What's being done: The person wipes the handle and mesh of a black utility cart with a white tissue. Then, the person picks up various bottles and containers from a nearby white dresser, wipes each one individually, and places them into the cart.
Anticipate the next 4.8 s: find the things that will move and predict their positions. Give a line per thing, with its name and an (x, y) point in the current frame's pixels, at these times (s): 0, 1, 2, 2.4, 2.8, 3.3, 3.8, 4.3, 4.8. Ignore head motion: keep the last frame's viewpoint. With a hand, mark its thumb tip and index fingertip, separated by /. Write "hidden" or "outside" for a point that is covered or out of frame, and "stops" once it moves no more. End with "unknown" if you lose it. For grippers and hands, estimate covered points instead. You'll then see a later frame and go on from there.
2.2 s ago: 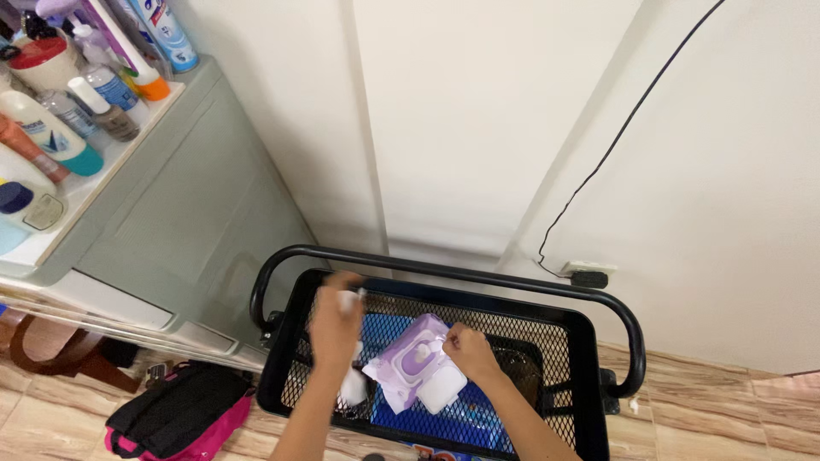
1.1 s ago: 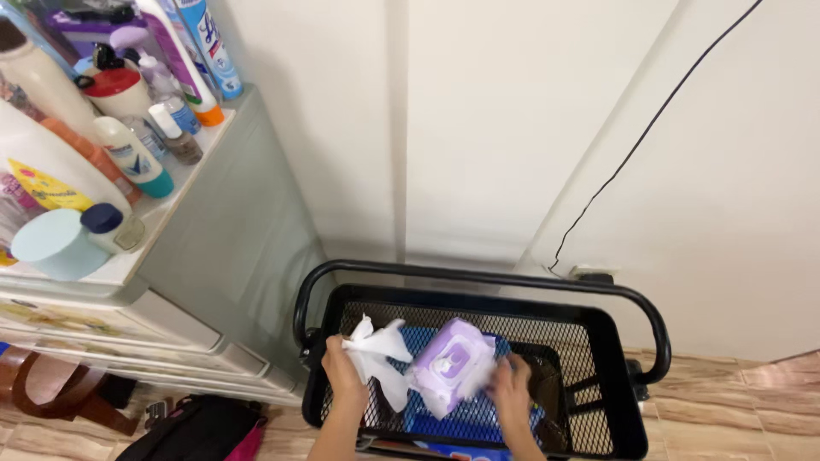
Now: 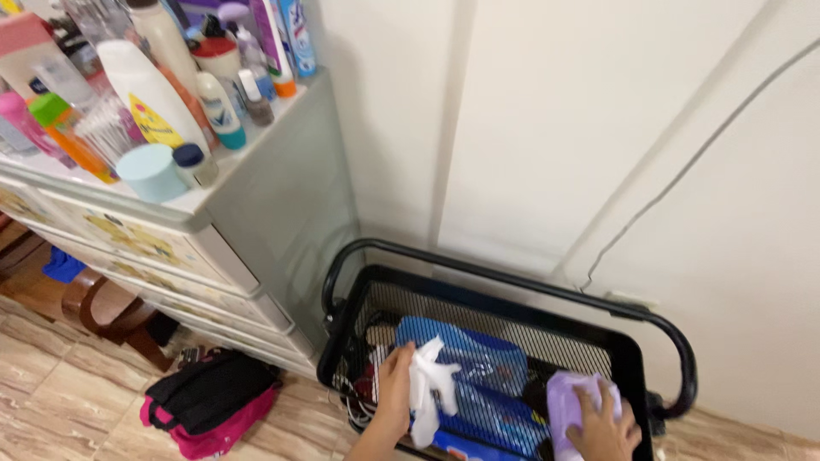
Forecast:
purple wet wipes pack: (583, 410) (619, 442) outside outside outside hidden hidden hidden hidden
large white tissue: (429, 387) (491, 413) outside outside outside outside (394, 383) (416, 400) (412, 390)
small white tissue: hidden hidden hidden hidden hidden (614, 428) (600, 354) (487, 325) (430, 301)
left hand: (408, 344)/(417, 354) (517, 367)/(519, 383) outside outside outside (604, 410)/(598, 391) (369, 376)/(384, 353) (397, 394)/(405, 369) (405, 384)/(400, 369)
right hand: (567, 431)/(574, 380) (545, 392)/(545, 369) outside outside outside (630, 426)/(636, 419) (611, 362)/(611, 359) (500, 335)/(498, 331) (423, 323)/(420, 311)

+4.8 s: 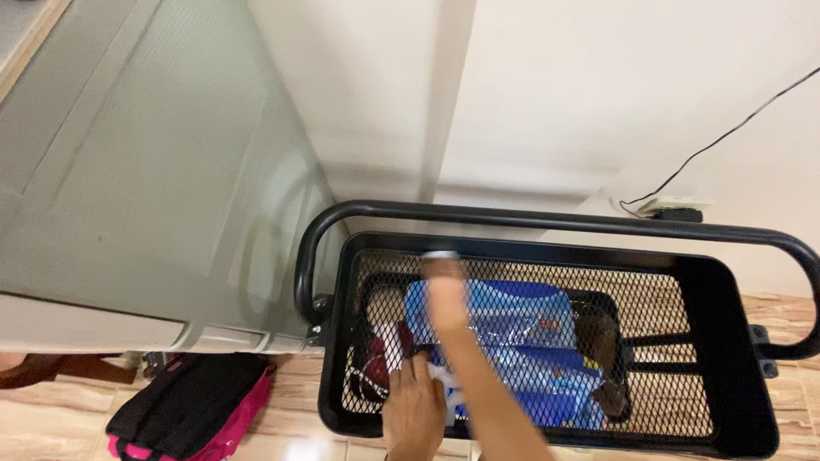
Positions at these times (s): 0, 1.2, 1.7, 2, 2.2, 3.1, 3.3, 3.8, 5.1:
large white tissue: (446, 388) (373, 253) (371, 247) (372, 245) (371, 236) (264, 264) (290, 267) (297, 260) (279, 242)
small white tissue: (439, 259) (358, 279) (362, 269) (349, 333) (348, 293) (309, 316) (304, 322) (289, 337) (333, 201)
left hand: (435, 381)/(423, 362) (351, 244)/(358, 236) (348, 239)/(358, 216) (346, 238)/(355, 218) (347, 247)/(361, 218) (253, 273)/(258, 252) (286, 285)/(297, 269) (304, 275)/(293, 273) (283, 257)/(290, 258)
right hand: (435, 288)/(429, 273) (378, 292)/(357, 283) (365, 266)/(363, 260) (365, 331)/(357, 329) (354, 288)/(347, 279) (325, 340)/(319, 328) (320, 348)/(307, 333) (321, 345)/(308, 330) (323, 237)/(317, 212)

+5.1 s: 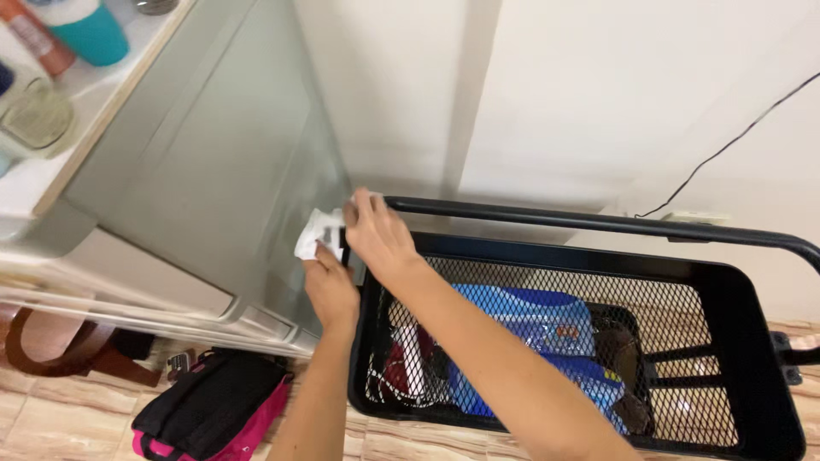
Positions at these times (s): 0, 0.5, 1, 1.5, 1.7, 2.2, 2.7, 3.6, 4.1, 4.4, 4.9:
large white tissue: (319, 236) (315, 233) (589, 224) (585, 225) (590, 225) (582, 227) (679, 404) (663, 424) (662, 418) (680, 434) (613, 437)
small white tissue: (369, 197) (577, 217) (796, 246) (815, 387) (727, 327) (755, 349) (773, 348) (784, 387) outside (755, 453) (659, 428)
left hand: (323, 249)/(328, 252) (323, 244)/(311, 240) (596, 246)/(611, 211) (588, 243)/(605, 214) (592, 241)/(609, 214) (589, 242)/(604, 217) (654, 412)/(673, 380) (650, 431)/(660, 405) (659, 425)/(658, 401) (702, 442)/(683, 418) (653, 453)/(626, 418)
right hand: (360, 229)/(355, 207) (599, 235)/(606, 225) (807, 285)/(818, 273) outside (761, 362)/(763, 340) (773, 380)/(773, 353) (784, 357)/(788, 342) (814, 393)/outside (796, 442)/(797, 413) (752, 440)/(722, 412) (679, 423)/(664, 417)

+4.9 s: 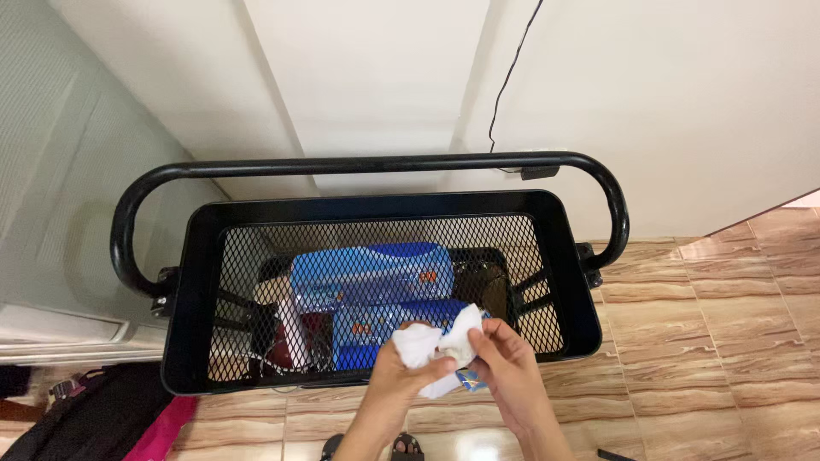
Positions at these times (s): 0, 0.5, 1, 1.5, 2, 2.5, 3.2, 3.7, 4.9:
large white tissue: (422, 353) (399, 341) (318, 313) (218, 314) (197, 312) (181, 315) (191, 316) (203, 322) (235, 314)
small white tissue: (461, 336) (422, 361) (518, 230) (330, 279) (289, 230) (238, 231) (242, 226) (256, 317) (345, 295)
left hand: (450, 358)/(437, 334) (411, 351)/(397, 316) (299, 326)/(312, 283) (238, 316)/(227, 301) (190, 324)/(177, 309) (180, 329)/(167, 317) (185, 321)/(172, 310) (205, 325)/(200, 306) (239, 322)/(244, 307)
right hand: (475, 327)/(466, 325) (427, 362)/(429, 346) (518, 245)/(516, 231) (346, 272)/(336, 266) (308, 240)/(300, 234) (271, 242)/(252, 233) (241, 256)/(237, 235) (255, 345)/(247, 338) (354, 311)/(346, 308)

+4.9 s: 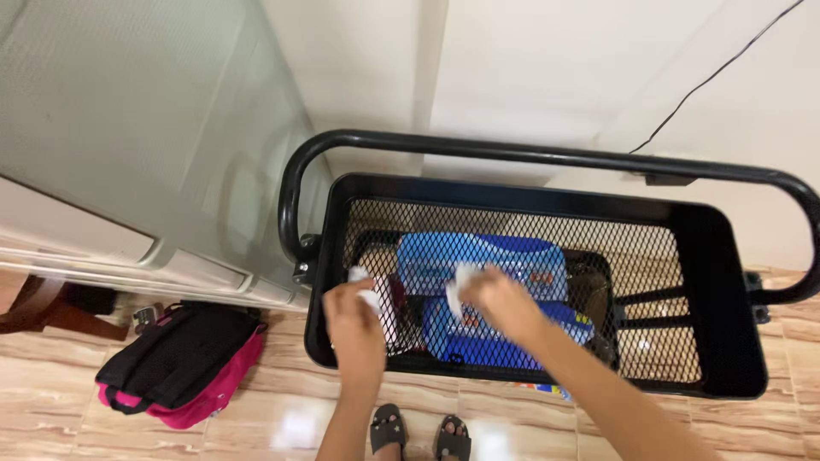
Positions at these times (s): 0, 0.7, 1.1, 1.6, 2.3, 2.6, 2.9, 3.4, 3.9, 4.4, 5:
large white tissue: (365, 292) (227, 263) outside (259, 269) (397, 297) (439, 318) (444, 312) (458, 305) (532, 319) (531, 324) (530, 316)
small white tissue: (461, 286) (458, 278) (271, 216) (12, 233) (434, 282) (467, 319) (492, 216) (527, 210) (563, 245) (591, 279) (637, 259)
small black clip: (455, 359) (298, 262) (49, 108) outside outside hidden hidden hidden hidden hidden hidden
left hand: (368, 301)/(375, 286) (442, 337)/(434, 328) outside outside (393, 311)/(395, 281) (438, 324)/(436, 297) (441, 319)/(442, 295) (455, 327)/(466, 306) (538, 349)/(556, 326) (541, 354)/(553, 329) (543, 347)/(557, 321)
right hand: (469, 304)/(461, 299) (462, 279)/(460, 265) (296, 233)/(290, 201) (40, 251)/(28, 197) (442, 276)/(439, 265) (485, 326)/(476, 320) (521, 220)/(515, 215) (558, 225)/(547, 215) (593, 245)/(585, 242) (612, 290)/(610, 293) (662, 263)/(656, 258)

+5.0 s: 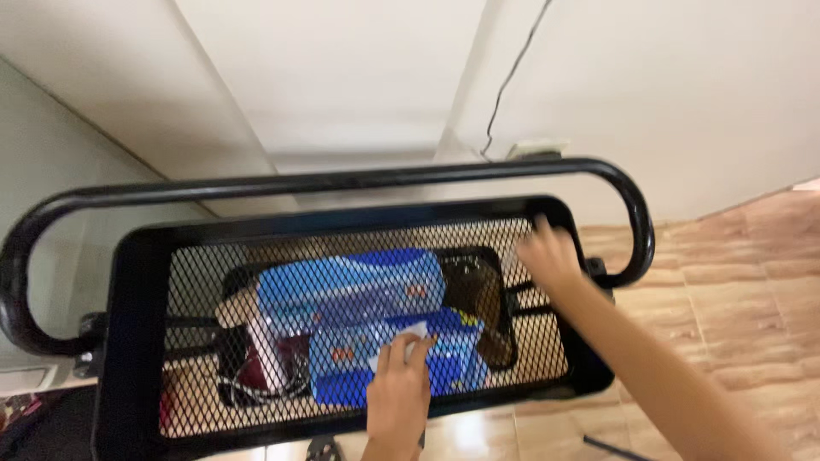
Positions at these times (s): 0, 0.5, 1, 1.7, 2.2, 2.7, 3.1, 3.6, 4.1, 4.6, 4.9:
large white tissue: (404, 342) (400, 339) (395, 335) (405, 377) (461, 362) (372, 363) (371, 404) (363, 335) (312, 327) (364, 330) (368, 332)
small white tissue: (516, 256) hidden hidden (491, 366) (513, 301) (466, 327) (433, 332) (427, 314) (417, 306) (415, 298) (399, 297)
left hand: (420, 372)/(429, 342) (416, 372)/(424, 339) (401, 351)/(403, 331) (418, 391)/(422, 342) (457, 361)/(451, 355) (357, 346)/(367, 335) (347, 379)/(346, 368) (352, 335)/(364, 318) (250, 312)/(275, 309) (326, 328)/(324, 308) (365, 335)/(368, 314)
right hand: (537, 256)/(532, 253) (552, 324)/(551, 327) (460, 371)/(455, 368) (499, 327)/(489, 323) (519, 302)/(511, 274) (460, 305)/(444, 308) (420, 340)/(415, 333) (394, 339)/(391, 306) (396, 329)/(390, 318) (405, 314)/(393, 297) (390, 315)/(394, 296)

